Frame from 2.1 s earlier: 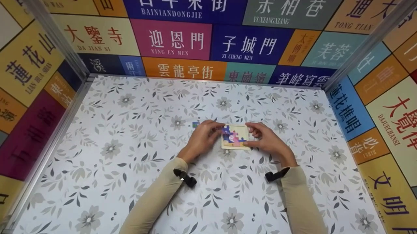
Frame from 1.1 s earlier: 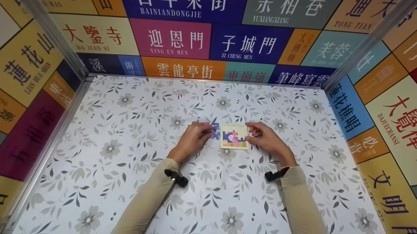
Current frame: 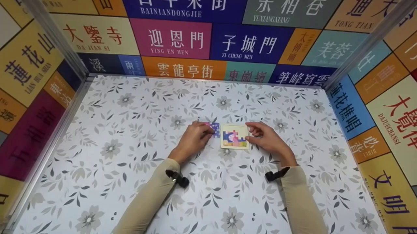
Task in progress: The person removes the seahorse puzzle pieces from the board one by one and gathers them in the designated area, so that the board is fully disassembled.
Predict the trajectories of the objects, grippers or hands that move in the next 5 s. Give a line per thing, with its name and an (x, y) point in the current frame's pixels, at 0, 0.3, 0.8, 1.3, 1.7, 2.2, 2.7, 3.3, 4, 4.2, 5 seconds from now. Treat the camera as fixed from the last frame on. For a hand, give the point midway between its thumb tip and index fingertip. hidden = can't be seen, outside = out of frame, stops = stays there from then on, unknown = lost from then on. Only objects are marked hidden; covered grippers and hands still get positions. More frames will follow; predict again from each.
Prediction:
left hand: (217, 131) (217, 131) (221, 131) (234, 134) (237, 134) (239, 134) (239, 133) (239, 132) stops

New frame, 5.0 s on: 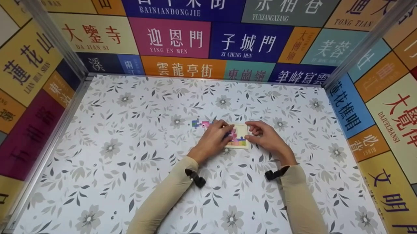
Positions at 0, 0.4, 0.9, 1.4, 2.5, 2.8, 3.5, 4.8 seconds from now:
pink seahorse body puzzle piece: (233, 134) (226, 131) (212, 129) (207, 133) (207, 133) hidden hidden hidden
left hand: (237, 128) (230, 124) (213, 123) (209, 129) (211, 129) (217, 131) (231, 130) (231, 130)

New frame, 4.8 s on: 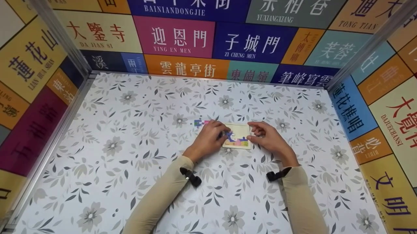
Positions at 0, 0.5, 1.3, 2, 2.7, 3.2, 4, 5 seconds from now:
blue-purple edge puzzle piece: (229, 135) (228, 135) (229, 135) (224, 131) (205, 128) (199, 132) (199, 133) hidden
left hand: (233, 130) (233, 130) (235, 132) (230, 127) (210, 125) (202, 128) (202, 130) (225, 127)

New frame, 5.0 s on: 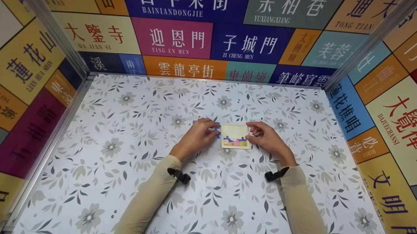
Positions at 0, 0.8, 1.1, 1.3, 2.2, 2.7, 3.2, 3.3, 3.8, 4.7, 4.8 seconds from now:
blue and yellow-green corner puzzle piece: (242, 142) (242, 142) (242, 142) (242, 142) (242, 142) (243, 142) (243, 142) (243, 142) (234, 137) (215, 140) (215, 141)
left hand: (223, 127) (245, 138) (245, 138) (245, 138) (246, 138) (246, 137) (247, 137) (247, 137) (239, 131) (219, 134) (219, 136)

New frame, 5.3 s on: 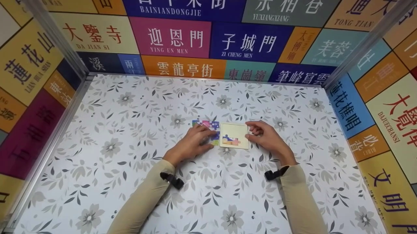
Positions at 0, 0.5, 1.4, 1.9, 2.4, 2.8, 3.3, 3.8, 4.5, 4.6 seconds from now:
left hand: (219, 136) (220, 139) (221, 139) (232, 140) (239, 139) stops

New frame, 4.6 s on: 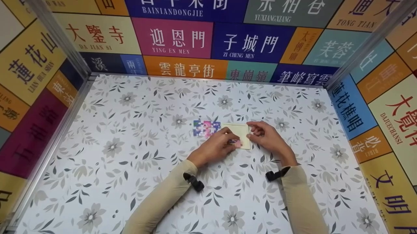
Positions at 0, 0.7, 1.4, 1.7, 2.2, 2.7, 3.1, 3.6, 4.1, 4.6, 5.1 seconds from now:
pink seahorse tail puzzle piece: (237, 142) (227, 137) (209, 138) (209, 142) (208, 143) (208, 143) (210, 143) hidden hidden hidden hidden
left hand: (242, 140) (232, 134) (213, 135) (213, 139) (211, 141) (210, 141) (214, 141) (230, 140) (235, 139) stops

